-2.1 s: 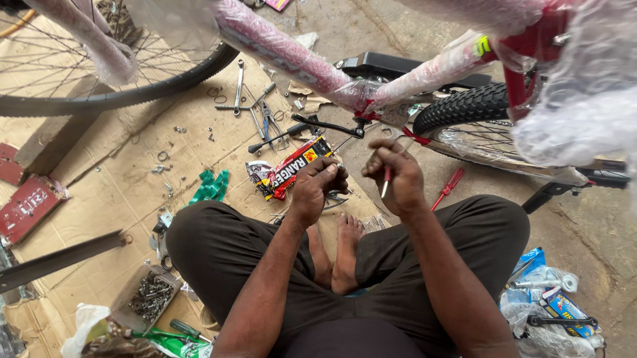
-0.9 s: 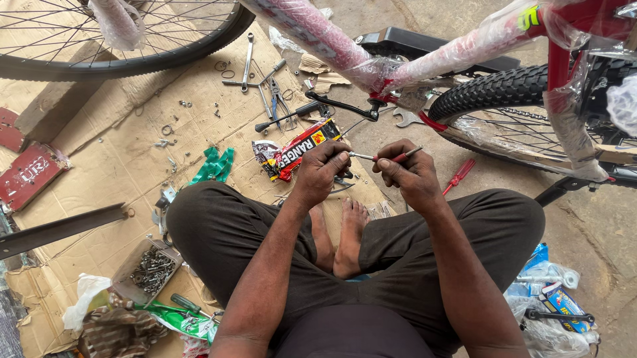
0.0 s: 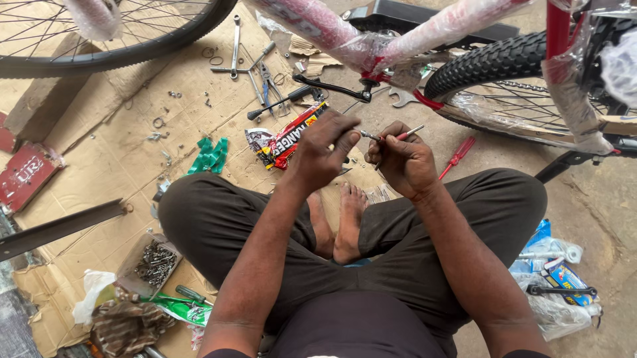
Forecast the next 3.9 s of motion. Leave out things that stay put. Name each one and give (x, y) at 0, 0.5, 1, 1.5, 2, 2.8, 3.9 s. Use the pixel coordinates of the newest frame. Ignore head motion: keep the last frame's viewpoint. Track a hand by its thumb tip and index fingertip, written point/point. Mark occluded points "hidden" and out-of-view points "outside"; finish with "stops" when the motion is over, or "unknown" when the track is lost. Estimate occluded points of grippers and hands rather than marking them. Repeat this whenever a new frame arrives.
red Y-shaped hex wrench: (395, 139) (400, 135) (406, 109) (384, 99) (385, 93) (359, 21) (348, 18)
black bottle cage: (339, 160) (341, 157) (314, 120) (322, 76) (335, 84) (340, 52) (329, 49)
small silver bolt: (362, 132) (367, 119) (355, 98) (342, 73) (351, 62) hidden (319, 13)
left hand: (351, 133)/(352, 122) (346, 166)/(337, 139) (295, 114)/(305, 102) (287, 81)/(288, 51) (302, 95)/(310, 61) (317, 84)/(307, 45) (318, 73)/(295, 49)
right hand: (392, 134)/(387, 136) (397, 137)/(393, 129) (398, 118)/(395, 99) (382, 107)/(384, 89) (377, 98)/(383, 83) (366, 26)/(354, 11) (363, 21)/(345, 13)

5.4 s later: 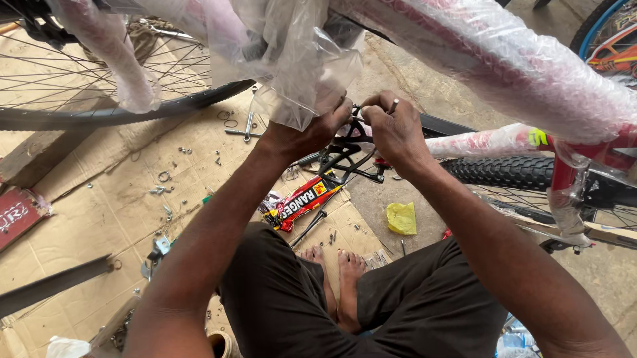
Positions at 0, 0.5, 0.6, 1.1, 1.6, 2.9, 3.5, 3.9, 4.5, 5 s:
red Y-shaped hex wrench: (384, 115) (375, 117) (370, 122) hidden hidden hidden (343, 117) (337, 108) (338, 114) (340, 108)
black bottle cage: (350, 147) (352, 147) (349, 145) (326, 151) (298, 148) (316, 150) (306, 145) (296, 128) (300, 117) (300, 115)
left hand: (349, 109)/(347, 97) (352, 121)/(353, 109) (345, 118)/(344, 111) (311, 118)/(308, 103) (260, 87)/(263, 82) (297, 106)/(303, 98) (281, 116)/(290, 127) (269, 130)/(254, 106) (237, 103)/(252, 78) (307, 130)/(275, 102)
right hand: (368, 110)/(365, 116) (365, 94)/(364, 93) (374, 97)/(386, 87) (356, 139)/(345, 111) (322, 148)/(319, 128) (324, 125)/(328, 130) (323, 112)/(324, 114) (319, 111)/(328, 118) (319, 114)/(328, 116) (323, 105)/(316, 104)

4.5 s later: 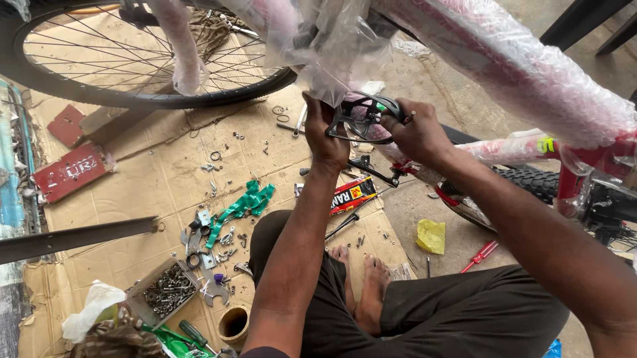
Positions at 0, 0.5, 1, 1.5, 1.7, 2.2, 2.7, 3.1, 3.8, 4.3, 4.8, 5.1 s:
red Y-shaped hex wrench: (400, 120) (403, 115) (406, 125) (405, 125) (405, 123) (404, 119) (410, 124) (407, 122) (402, 122) (380, 130) (397, 127) (398, 128)
black bottle cage: (363, 118) (363, 116) (368, 113) (368, 111) (368, 110) (362, 117) (368, 112) (365, 112) (371, 119) (367, 121) (380, 116) (382, 116)
left hand: (309, 96)/(325, 76) (366, 131)/(342, 101) (385, 131)/(370, 117) (390, 126)/(369, 111) (387, 125)/(372, 111) (375, 113)/(371, 112) (374, 111)/(367, 107) (373, 110)/(367, 105) (387, 114)/(376, 111) (386, 114)/(375, 111) (386, 117)/(374, 108) (385, 116)/(369, 106)
right hand: (382, 117)/(389, 121) (387, 110)/(381, 108) (387, 114)/(383, 98) (390, 108)/(384, 91) (389, 106)/(380, 93) (395, 96)/(385, 89) (432, 110)/(418, 101) (416, 120)/(410, 104) (408, 125)/(418, 123) (375, 129)/(380, 142) (408, 132)/(414, 131) (401, 133)/(414, 137)

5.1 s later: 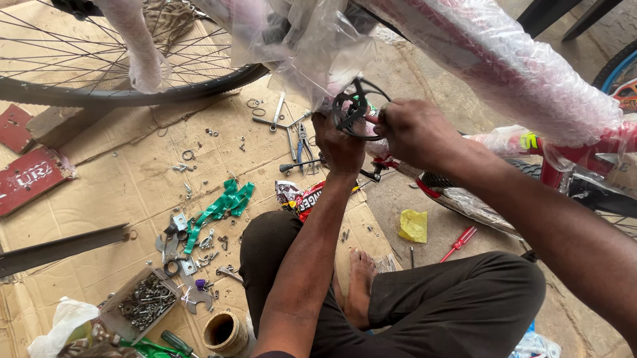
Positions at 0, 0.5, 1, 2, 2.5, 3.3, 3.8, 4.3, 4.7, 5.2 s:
red Y-shaped hex wrench: (378, 120) (389, 114) (387, 113) (383, 112) (382, 116) (393, 106) (382, 127) (389, 129) (389, 126) (380, 126)
black bottle cage: (361, 108) (362, 103) (362, 96) (379, 86) (377, 91) (384, 89) (388, 102) (391, 105) (395, 105) (401, 102)
left hand: (364, 108)/(347, 98) (365, 108)/(341, 100) (359, 117)/(346, 120) (355, 115)/(347, 108) (355, 118)/(341, 105) (367, 103)/(362, 102) (372, 108)/(366, 108) (376, 113)/(371, 110) (371, 114)/(366, 110) (368, 117)/(366, 113)
right hand: (381, 125)/(395, 129) (377, 112)/(383, 126) (377, 108)/(382, 119) (377, 123)/(382, 120) (381, 123)/(381, 123) (385, 114)/(389, 122) (399, 141)/(388, 122) (396, 132)/(400, 129) (388, 129)/(394, 133) (395, 134)/(397, 116)

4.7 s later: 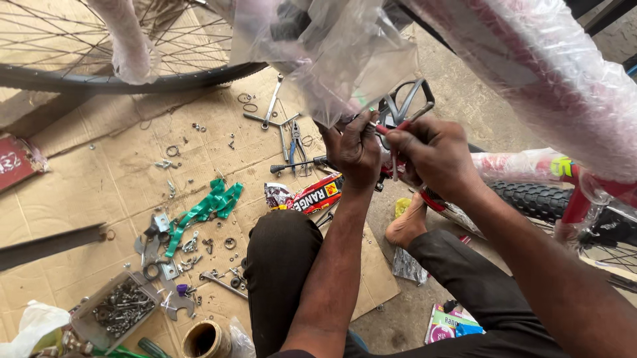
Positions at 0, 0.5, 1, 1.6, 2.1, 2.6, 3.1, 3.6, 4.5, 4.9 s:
black bottle cage: (402, 107) (409, 105) (405, 112) (406, 108) (389, 124) (396, 127) (394, 134) (395, 125) stops
left hand: (374, 116)/(370, 111) (371, 119)/(370, 115) (375, 118)/(372, 114) (374, 117)/(371, 109) (381, 127)/(325, 109) (377, 119)/(342, 98) (378, 119)/(345, 103) (371, 117)/(336, 99) (374, 116)/(345, 101) (375, 117)/(339, 99)
right hand: (394, 134)/(400, 139) (403, 142)/(407, 122) (397, 138)/(399, 144) (398, 156)/(398, 130) (403, 137)/(406, 128) (411, 144)/(404, 127) (400, 127)/(403, 138) (418, 122)/(438, 109) (401, 128)/(404, 143) (426, 147)/(415, 128)

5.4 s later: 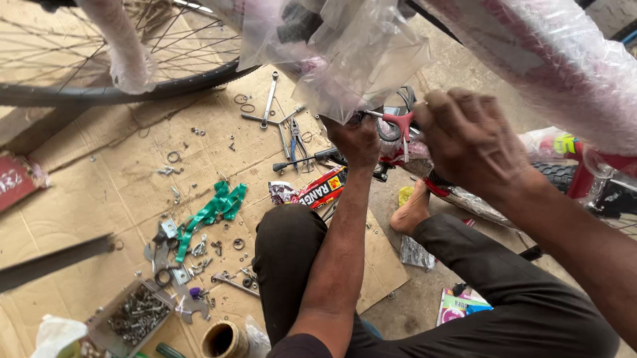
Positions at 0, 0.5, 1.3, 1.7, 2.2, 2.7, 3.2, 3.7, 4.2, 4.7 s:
black bottle cage: (391, 112) (385, 112) (384, 108) (383, 108) (385, 107) (387, 116) (376, 102) (376, 102) (374, 80) (375, 87)
left hand: (372, 109)/(335, 92) (377, 98)/(331, 88) (375, 96)/(335, 87) (374, 95)/(338, 89) (375, 93)/(330, 86) (371, 127)/(321, 103) (374, 179)/(359, 163) (372, 166)/(363, 156) (362, 131)/(361, 110) (375, 156)/(370, 148)
right hand: (424, 121)/(430, 120) (402, 119)/(410, 121) (408, 116)/(412, 115) (396, 113)/(412, 129) (390, 137)/(403, 123) (380, 225)/(380, 219) (367, 227)/(366, 220) (371, 232)/(362, 216) (360, 224)/(359, 222) (373, 209)/(368, 205)

